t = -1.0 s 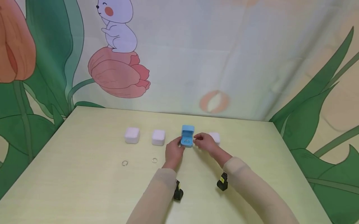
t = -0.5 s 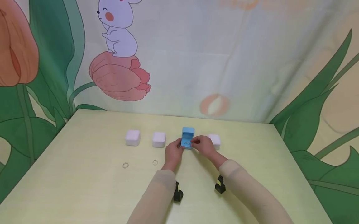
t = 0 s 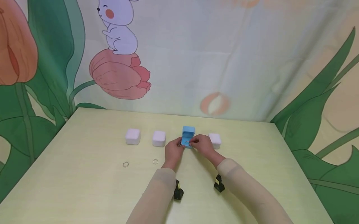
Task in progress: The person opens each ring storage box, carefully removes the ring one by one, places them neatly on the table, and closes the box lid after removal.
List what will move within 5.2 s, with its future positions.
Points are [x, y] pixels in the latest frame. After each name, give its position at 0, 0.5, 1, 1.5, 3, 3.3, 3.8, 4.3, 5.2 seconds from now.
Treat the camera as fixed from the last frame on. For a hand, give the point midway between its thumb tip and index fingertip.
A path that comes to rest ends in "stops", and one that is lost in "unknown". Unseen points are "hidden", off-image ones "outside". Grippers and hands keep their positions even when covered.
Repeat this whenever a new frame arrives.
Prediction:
gold ring: hidden hidden hidden hidden [190, 136] [189, 137] [191, 138] [191, 145] [188, 155]
right hand: [185, 139] [185, 139] [185, 139] [185, 138] [187, 135] [187, 135] [188, 137] [189, 141] [186, 151]

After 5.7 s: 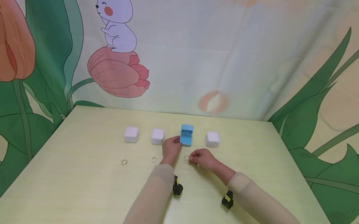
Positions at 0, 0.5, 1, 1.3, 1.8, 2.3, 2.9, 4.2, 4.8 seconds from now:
right hand: [185, 154] [184, 156] [183, 156] [183, 156] [184, 153] [189, 126] [186, 123] [186, 133] [184, 134]

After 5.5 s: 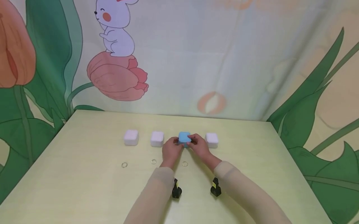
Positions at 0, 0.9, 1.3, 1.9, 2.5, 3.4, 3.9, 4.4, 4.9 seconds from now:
left hand: [177, 138] [174, 136] [174, 135] [175, 142] [188, 149] [204, 147] [200, 140] stops
right hand: [183, 137] [185, 136] [186, 137] [193, 140] [201, 142] [213, 137] [210, 136] [209, 134] [207, 136]

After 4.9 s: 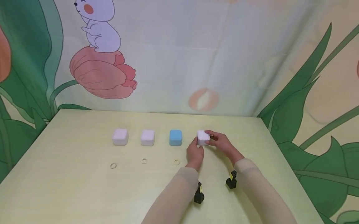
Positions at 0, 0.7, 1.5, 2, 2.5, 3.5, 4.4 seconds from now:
right hand: [199, 133] [197, 134] [197, 131] [197, 128] [198, 124] [202, 132] [199, 136]

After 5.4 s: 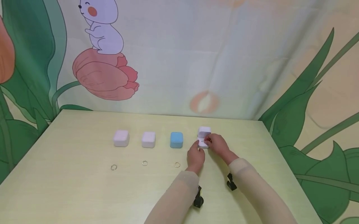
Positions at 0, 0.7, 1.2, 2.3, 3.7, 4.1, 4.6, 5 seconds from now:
silver ring: [204, 141] [204, 140] [204, 141] [205, 140] [207, 140] [210, 147] [209, 156] [207, 161]
right hand: [199, 138] [199, 138] [199, 138] [201, 136] [203, 135] [204, 141] [203, 150] [202, 155]

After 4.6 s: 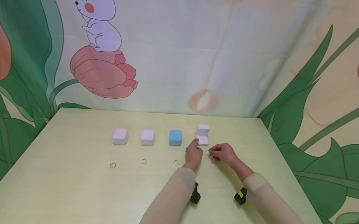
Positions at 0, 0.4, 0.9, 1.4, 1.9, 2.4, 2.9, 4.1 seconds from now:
silver ring: [208, 154] [206, 158] [207, 161] stops
right hand: [202, 148] [201, 153] [201, 155] [201, 155] [204, 139] [203, 123] [200, 125] [201, 133]

